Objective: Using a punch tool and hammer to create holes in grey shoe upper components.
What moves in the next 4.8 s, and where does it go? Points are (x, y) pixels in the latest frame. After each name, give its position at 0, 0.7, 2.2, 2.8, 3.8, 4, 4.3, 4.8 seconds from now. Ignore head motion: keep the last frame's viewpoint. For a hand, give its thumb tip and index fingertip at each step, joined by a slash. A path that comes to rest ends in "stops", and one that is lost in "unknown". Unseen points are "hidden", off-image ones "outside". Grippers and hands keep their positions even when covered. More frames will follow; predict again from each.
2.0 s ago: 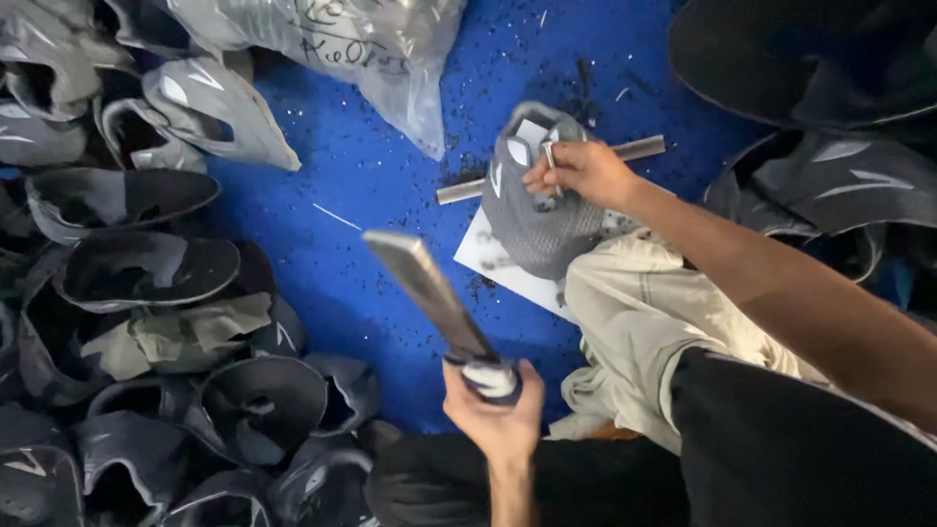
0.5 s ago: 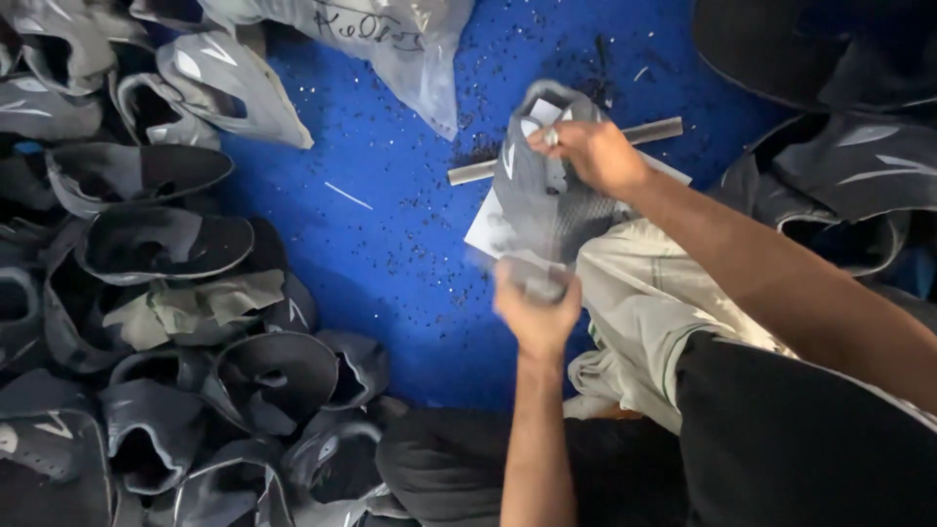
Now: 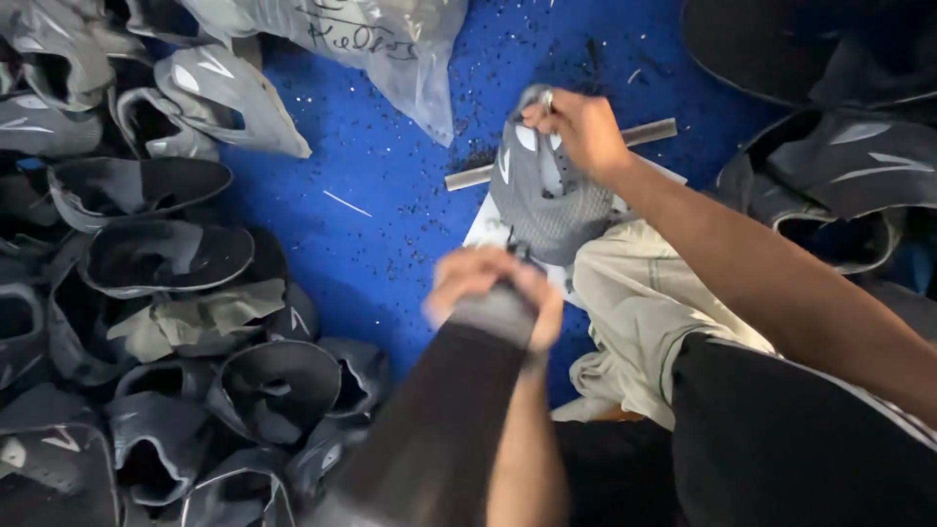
flat metal bar hammer with wrapped handle: (439, 417) (446, 276) (475, 223) (364, 386) (552, 373) stops
thin metal punch: (546, 105) (528, 158) (532, 110) (520, 100) outside outside (654, 189) (640, 160)
grey shoe upper: (550, 183) (550, 183) (550, 183) (550, 183) (595, 121) (202, 236) hidden hidden
grey shoe upper: (805, 44) (805, 44) (805, 44) (805, 44) (849, 36) (816, 12) (581, 204) (565, 188)
left hand: (529, 268)/(479, 278) (526, 334)/(494, 335) (533, 281)/(498, 275) (505, 274)/(468, 279) (516, 105)/(537, 108) (462, 192)/(450, 168) (546, 223)/(518, 191) (528, 250)/(541, 223)
right hand: (549, 117)/(536, 115) (518, 163)/(517, 167) (527, 109)/(521, 116) (522, 101)/(517, 105) outside (878, 13)/outside (621, 195)/(626, 180) (643, 181)/(585, 151)

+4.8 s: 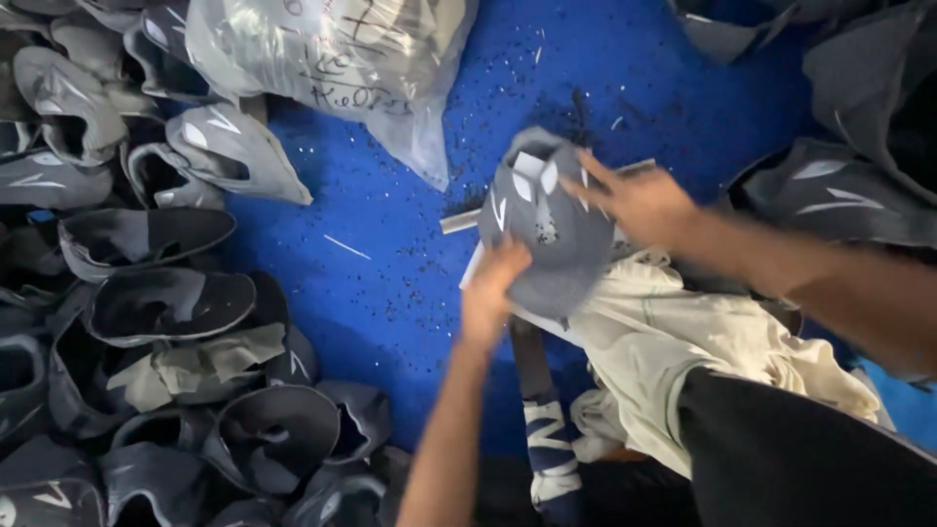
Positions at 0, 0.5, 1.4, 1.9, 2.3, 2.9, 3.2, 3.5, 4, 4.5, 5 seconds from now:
flat metal bar hammer with wrapped handle: (542, 410) (542, 410) (406, 508) (483, 323) (505, 357) (525, 257) (426, 292) (523, 264) (526, 244) (410, 353) (487, 302)
thin metal punch: (614, 193) (603, 174) (531, 213) (543, 182) (544, 223) (535, 180) (531, 158) (538, 178) (525, 192) (513, 207) (514, 208)
left hand: (515, 284)/(525, 257) (546, 331)/(547, 287) (523, 399)/(434, 376) (544, 374)/(518, 370) (549, 342)/(524, 342) (554, 320)/(519, 313) (527, 322)/(495, 321) (556, 319)/(522, 310) (553, 312)/(519, 304) (515, 387)/(479, 391) (533, 345)/(506, 342)
right hand: (619, 213)/(562, 187) (602, 187)/(592, 186) (535, 227)/(527, 228) (539, 177)/(533, 187) (549, 216)/(529, 220) (542, 204)/(525, 203) (522, 157)/(516, 163) (542, 193)/(524, 186) (531, 177)/(520, 174) (508, 216)/(504, 217) (511, 212)/(501, 213)

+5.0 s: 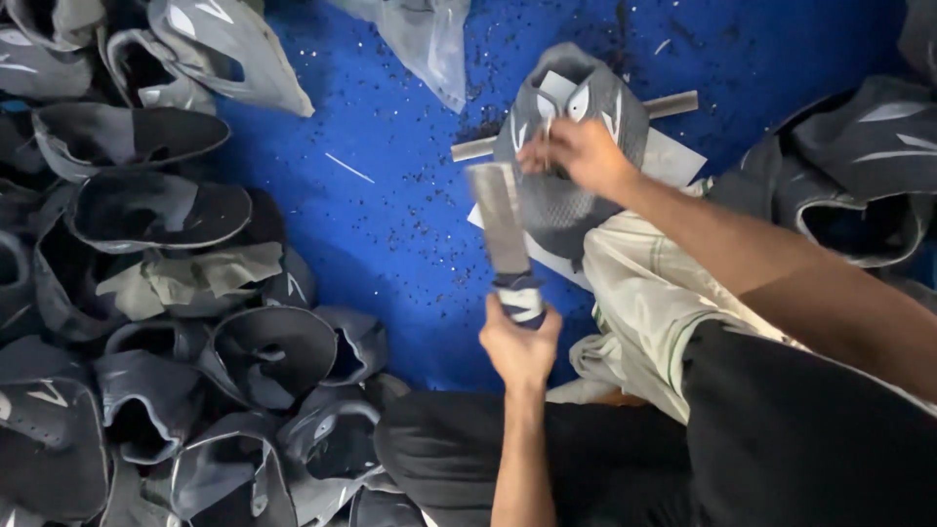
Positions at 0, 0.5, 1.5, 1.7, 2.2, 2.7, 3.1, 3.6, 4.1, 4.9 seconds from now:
flat metal bar hammer with wrapped handle: (507, 246) (481, 335) (411, 268) (484, 310) (381, 460) (530, 360) (550, 358) stops
thin metal punch: (546, 143) (546, 148) (551, 93) (543, 118) (549, 80) (655, 45) (659, 84) hidden hidden (697, 105)
grey shoe upper: (571, 152) (571, 152) (571, 152) (571, 152) (571, 152) (571, 152) (595, 137) hidden hidden hidden
grey shoe upper: hidden hidden hidden hidden hidden outside outside outside (578, 91) (567, 142)
left hand: (550, 296)/(522, 290) (539, 288)/(510, 292) (530, 299)/(492, 301) (539, 268)/(509, 271) (519, 322)/(458, 331) (560, 403)/(506, 383) (539, 135)/(493, 125) (476, 265)/(475, 237) (510, 97)/(498, 80) (504, 204)/(466, 161)
right hand: (542, 148)/(531, 148) (548, 154)/(534, 149) (542, 93)/(537, 99) (539, 127)/(530, 116) (542, 86)/(532, 93) (651, 27)/(639, 29) (642, 96)/(636, 89) (734, 72)/(725, 51) (601, 82)/(604, 11) (692, 117)/(667, 96)

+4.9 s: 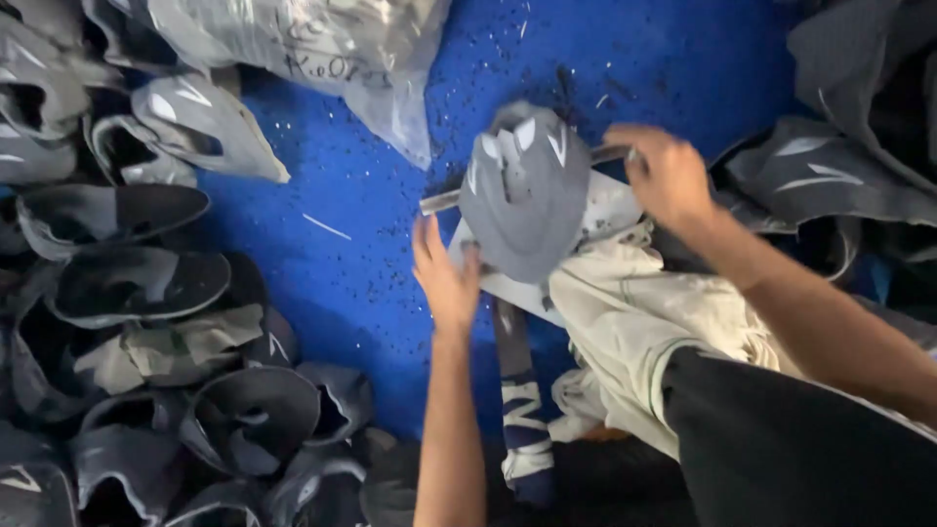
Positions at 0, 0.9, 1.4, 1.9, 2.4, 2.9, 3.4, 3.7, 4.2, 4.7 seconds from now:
flat metal bar hammer with wrapped handle: (520, 388) (520, 388) (520, 388) (519, 377) (350, 407) (494, 303) (530, 283) (467, 285) (507, 263) (521, 249)
thin metal punch: (632, 155) hidden hidden (548, 184) (544, 203) (554, 151) (546, 216) (546, 165) (551, 161) (545, 168)
grey shoe upper: (524, 193) (543, 213) (536, 209) stops
left hand: (471, 253)/(433, 216) (536, 292)/(548, 259) (553, 317)/(550, 277) (549, 417)/(497, 388) (516, 425)/(425, 376) (552, 359)/(526, 353) (559, 329)/(526, 317) (541, 350)/(509, 347) (554, 324)/(525, 312) (557, 315)/(523, 303)
right hand: (630, 165)/(606, 149) (622, 246)/(580, 219) (605, 257)/(580, 226) (542, 194)/(537, 195) (548, 206)/(528, 202) (541, 152)/(534, 159) (547, 211)/(527, 204) (537, 158)/(531, 163) (544, 165)/(536, 162) (545, 176)/(533, 167)

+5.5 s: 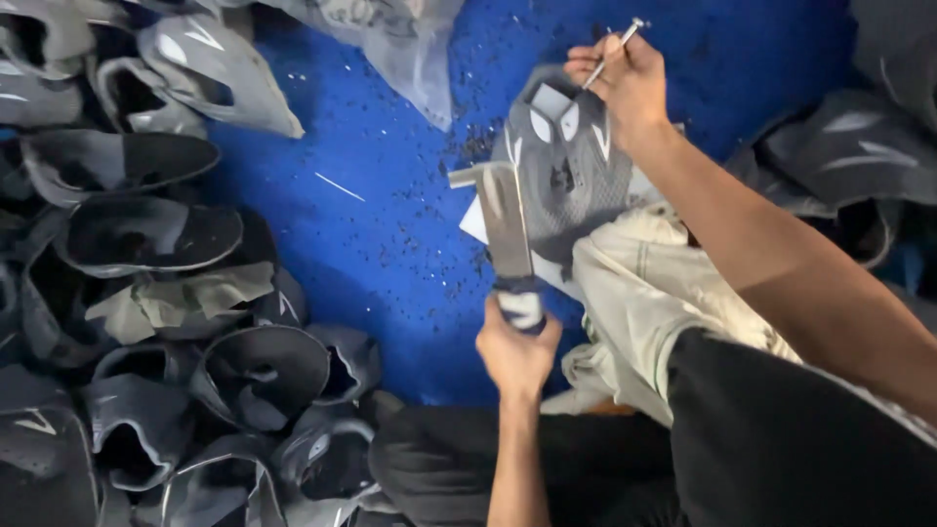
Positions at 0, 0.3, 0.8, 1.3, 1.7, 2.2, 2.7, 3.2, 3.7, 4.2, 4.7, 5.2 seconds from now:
flat metal bar hammer with wrapped handle: (508, 246) (435, 306) (501, 254) (511, 262) (404, 472) (350, 346) (437, 212) (492, 266) (544, 366) stops
thin metal punch: (612, 54) (539, 155) (533, 157) (531, 176) (537, 125) (538, 104) (542, 82) (546, 97) (629, 102) outside (628, 202) hidden
grey shoe upper: (564, 168) (564, 168) (564, 168) (564, 168) (564, 168) (564, 168) (564, 168) (564, 168) (566, 135) (321, 279) (37, 447) (37, 447)
grey shoe upper: hidden hidden hidden hidden hidden hidden hidden hidden hidden outside (571, 255) (546, 74)
left hand: (547, 307)/(518, 296) (526, 361)/(489, 366) (542, 314)/(516, 308) (532, 299)/(498, 296) (521, 353)/(463, 359) (524, 311)/(478, 309) (522, 282)/(489, 286) (538, 319)/(511, 307) (522, 148)/(479, 145) (436, 298)/(453, 286) (536, 249)/(524, 233) (515, 132)/(515, 103)
right hand: (587, 68)/(587, 75) (529, 157)/(523, 158) (536, 168)/(521, 166) (547, 176)/(526, 166) (530, 129)/(526, 136) (529, 102)/(521, 109) (532, 85)/(528, 93) (554, 91)/(538, 91) (630, 110)/(618, 91) outside (624, 242)/(581, 226) (602, 85)/(573, 50)

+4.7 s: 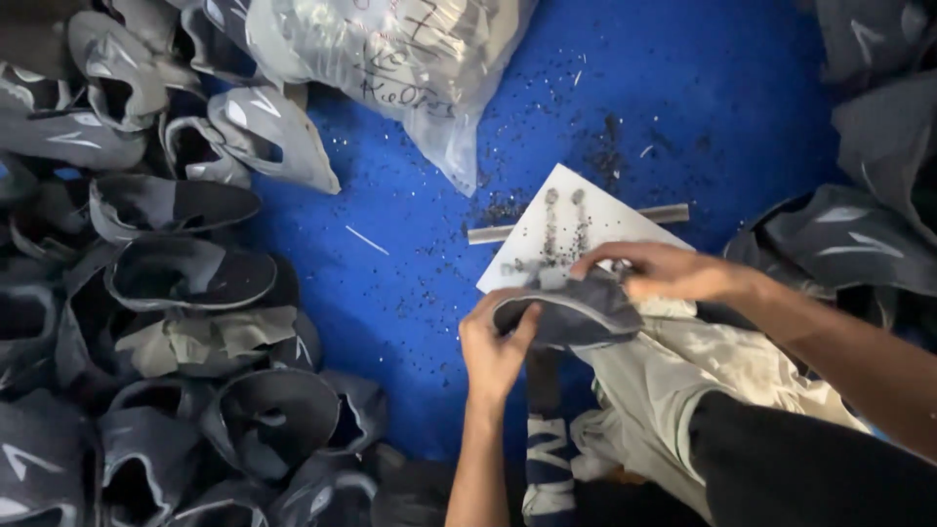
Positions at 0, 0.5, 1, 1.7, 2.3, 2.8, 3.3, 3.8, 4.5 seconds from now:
flat metal bar hammer with wrapped handle: (546, 425) (546, 425) (546, 425) (546, 425) (538, 426) (501, 412) (464, 350) (519, 305) (531, 307)
thin metal punch: (621, 266) hidden hidden (613, 208) (569, 218) (567, 249) (568, 202) (579, 180) (579, 179)
grey shoe upper: (568, 310) (553, 151) (563, 240) (554, 236) stops
left hand: (538, 305)/(527, 289) (523, 199)/(523, 175) (548, 307)/(564, 273) (571, 450)/(515, 400) (573, 468)/(529, 425) (565, 369)/(531, 361) (560, 405)/(519, 400) (562, 363)/(536, 352) (568, 358)/(538, 351)
right hand: (617, 301)/(579, 286) (600, 164)/(576, 133) (627, 286)/(597, 250) (598, 209)/(592, 206) (563, 230)/(562, 228) (574, 252)/(550, 242) (563, 200)/(555, 209) (567, 194)/(558, 201) (568, 177)/(559, 186)

